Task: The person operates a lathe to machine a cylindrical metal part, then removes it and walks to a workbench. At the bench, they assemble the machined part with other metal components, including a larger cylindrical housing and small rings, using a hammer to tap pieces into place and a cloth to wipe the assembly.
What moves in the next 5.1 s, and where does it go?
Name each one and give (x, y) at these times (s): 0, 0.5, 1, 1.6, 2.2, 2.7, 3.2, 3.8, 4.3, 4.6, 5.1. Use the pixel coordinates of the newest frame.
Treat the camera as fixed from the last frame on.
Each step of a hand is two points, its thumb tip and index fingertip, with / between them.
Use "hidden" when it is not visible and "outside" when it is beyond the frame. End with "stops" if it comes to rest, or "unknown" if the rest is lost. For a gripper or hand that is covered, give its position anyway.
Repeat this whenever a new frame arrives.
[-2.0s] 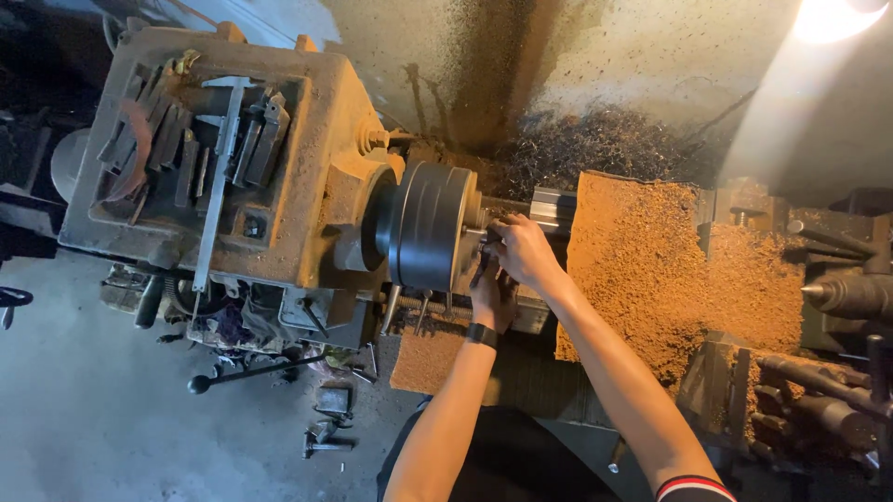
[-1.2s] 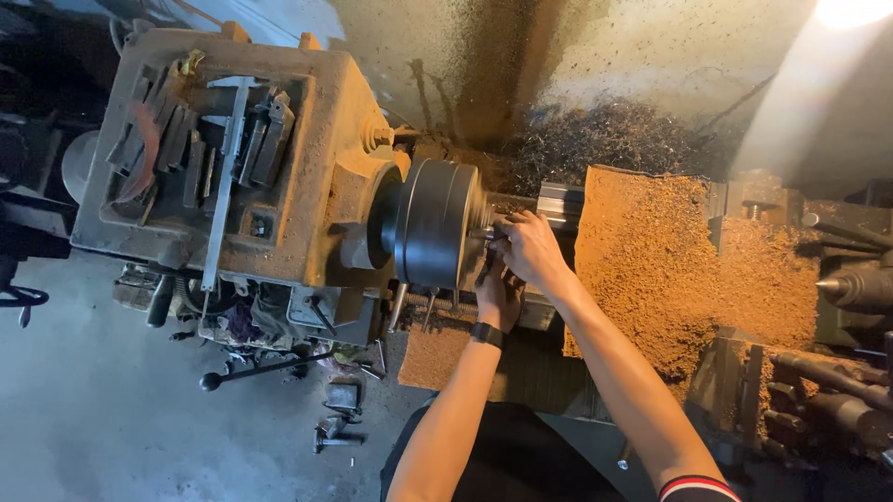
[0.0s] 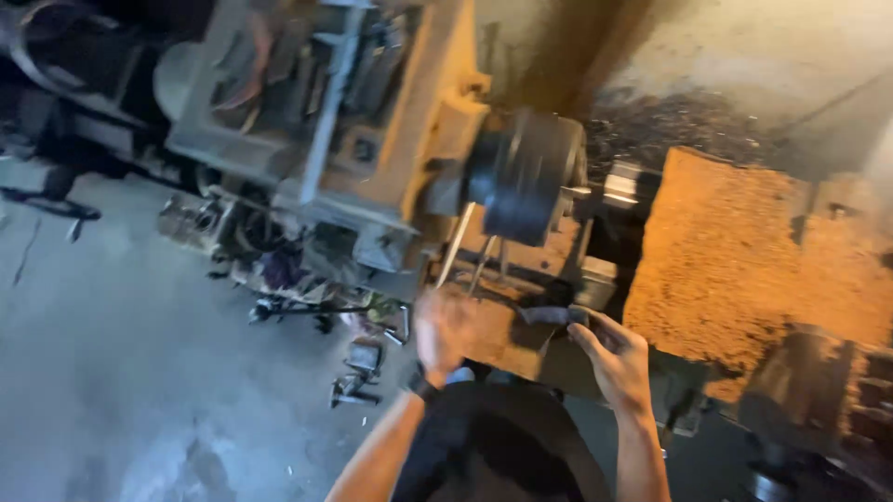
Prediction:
strip of sandpaper: (547, 315) (480, 326) (447, 195) (321, 77) stops
T-handle chuck key: (481, 265) (481, 265) (481, 265) (481, 265) (480, 257) (473, 318) (518, 218) (527, 216) (470, 273) (474, 272) (482, 271)
left hand: (448, 311)/(448, 322) (376, 278)/(365, 259) (391, 235)/(397, 226) (443, 266)/(451, 260) (488, 261)/(473, 273) (442, 310)/(435, 296) (528, 227)/(520, 200) (491, 261)/(485, 244) (475, 289)/(466, 285) (478, 261)/(474, 258) (536, 321)/(533, 318)
right hand: (575, 329)/(576, 309) (509, 344)/(490, 324) (497, 309)/(492, 294) (509, 329)/(500, 329) (538, 336)/(533, 336) (562, 293)/(550, 293) (649, 335)/(637, 330) (643, 212)/(631, 207) (596, 312)/(591, 309) (587, 313)/(583, 310) (579, 196)/(579, 184)

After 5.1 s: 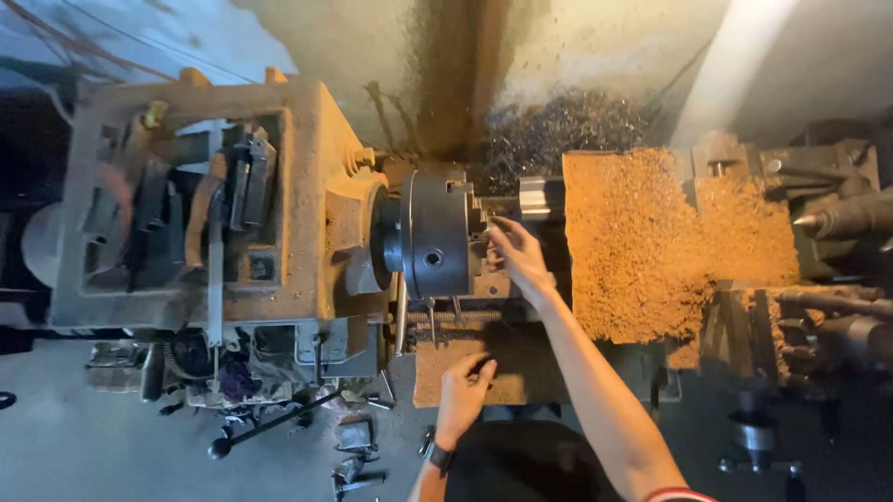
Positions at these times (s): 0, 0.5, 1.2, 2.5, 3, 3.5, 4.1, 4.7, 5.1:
small cylindrical steel pin: (493, 223) (563, 305) hidden outside outside outside outside outside outside
left hand: (494, 363)/(491, 360) (539, 299)/(550, 290) unknown
right hand: (492, 233)/(491, 220) (574, 292)/(574, 289) outside outside outside outside outside outside outside

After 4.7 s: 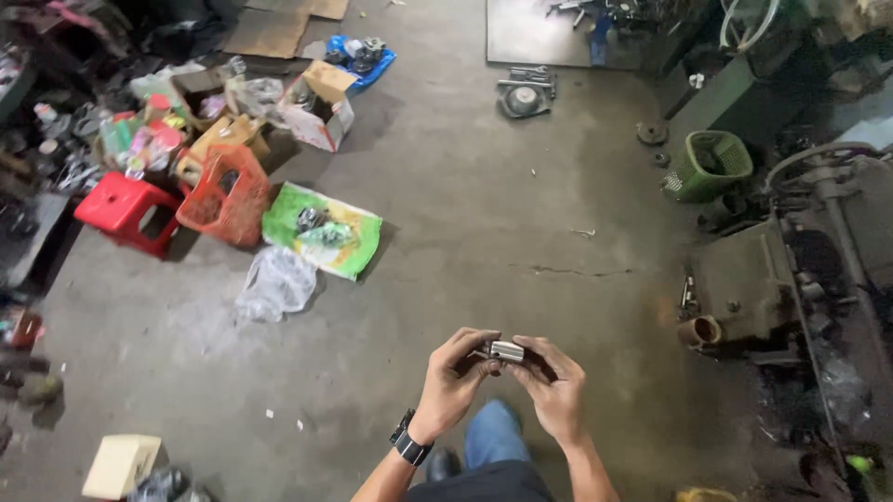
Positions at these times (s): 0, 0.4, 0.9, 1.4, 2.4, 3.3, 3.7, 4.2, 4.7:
small cylindrical steel pin: (507, 351) (517, 127) outside outside outside outside outside outside outside
left hand: (496, 364)/(498, 337) (512, 129)/(512, 113) outside outside outside outside outside outside outside
right hand: (512, 366)/(515, 340) (523, 142)/(524, 125) outside outside outside (598, 18)/(601, 17) (584, 23)/(592, 27) (603, 29)/(605, 30) (615, 3)/(619, 7)

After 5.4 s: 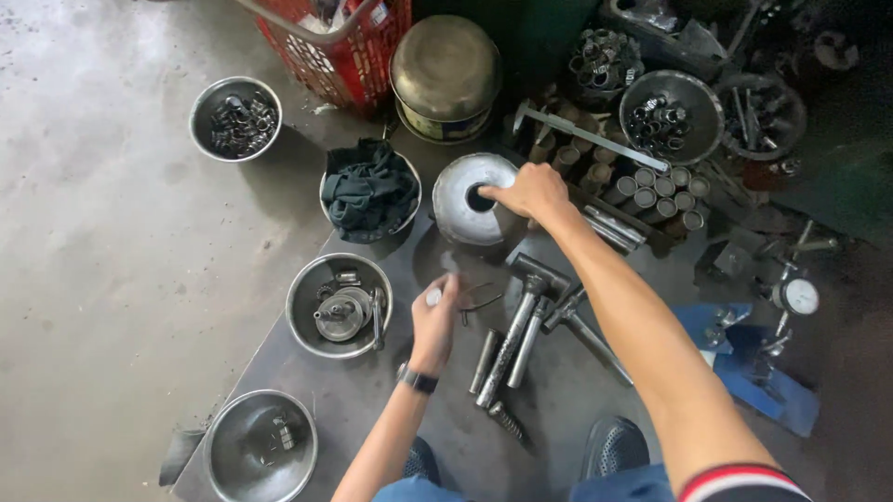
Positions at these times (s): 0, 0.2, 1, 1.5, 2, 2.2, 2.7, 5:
small cylindrical steel pin: (434, 297) (434, 305) (436, 342) (438, 369) (438, 367) (434, 373) hidden hidden
round steel block with center hole: (479, 199) (482, 203) (491, 262) (486, 224) stops
crankshaft half with shaft: (339, 315) (339, 315) (339, 315) (339, 315) (352, 315) (334, 324) (471, 258) (501, 241)
left hand: (453, 279)/(458, 277) (444, 248)/(449, 242) (440, 287)/(449, 284) (390, 373)/(416, 347) (346, 321)/(341, 309) (332, 331)/(325, 316) (457, 283)/(459, 260) (513, 279)/(486, 220)
right hand: (490, 191)/(528, 197) (540, 212)/(566, 236) (506, 285)/(506, 275) (471, 376)/(441, 351) (455, 380)/(442, 370) (440, 373)/(430, 350) (517, 240)/(470, 249) (672, 258)/(670, 260)

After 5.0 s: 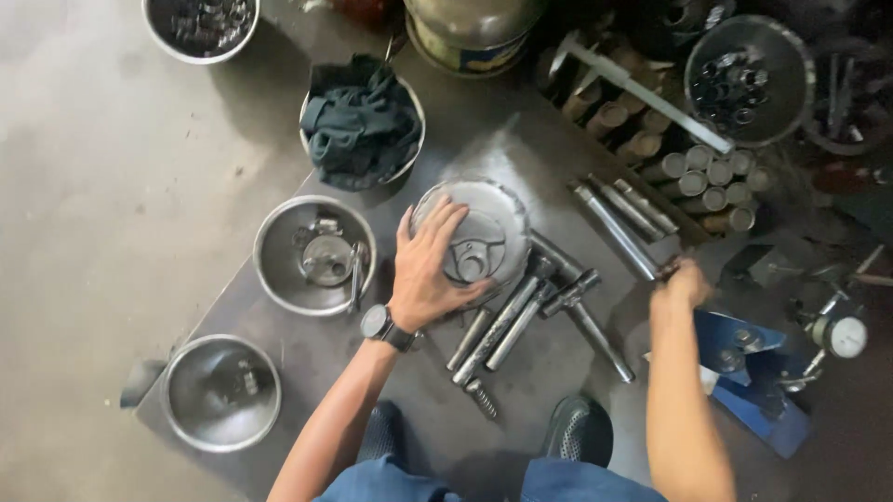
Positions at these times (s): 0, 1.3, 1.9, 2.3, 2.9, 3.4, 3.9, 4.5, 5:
crankshaft half with shaft: (473, 251) (456, 226) stops
short steel connecting rod: (673, 266) (497, 394) (477, 413) (478, 410) (502, 278) (523, 248) (510, 337) (713, 240) (720, 228)
left hand: (486, 287)/(463, 212) (459, 228)/(455, 211) (464, 228)/(459, 210) (464, 227)/(461, 207) (467, 234)/(468, 212) (456, 241)/(450, 224) (495, 351)/(487, 330) (536, 295)/(548, 261) (534, 283)/(542, 252)
right hand: (685, 262)/(682, 264) (494, 405)/(486, 389) (464, 407)/(461, 399) (466, 404)/(463, 397) (492, 280)/(491, 259) (509, 250)/(512, 236) (508, 345)/(502, 327) (716, 236)/(729, 229) (721, 221)/(730, 218)

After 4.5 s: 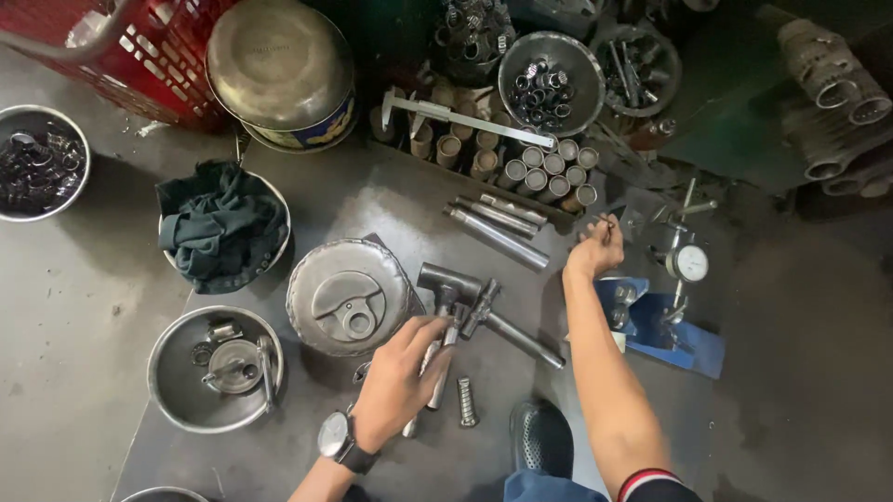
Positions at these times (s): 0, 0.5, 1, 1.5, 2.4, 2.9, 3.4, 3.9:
left hand: (450, 354)/(448, 320) (444, 343)/(441, 313) (429, 373)/(424, 355) (345, 436)/(335, 399) (361, 383)/(334, 350) (362, 341)/(300, 266) (362, 342)/(308, 275) (370, 349)/(311, 284)
right hand: (601, 224)/(609, 214) (600, 209)/(607, 204) (549, 251)/(564, 235) (378, 394)/(368, 387) (378, 434)/(368, 396) (387, 435)/(376, 395) (389, 433)/(380, 394) (394, 432)/(385, 394)

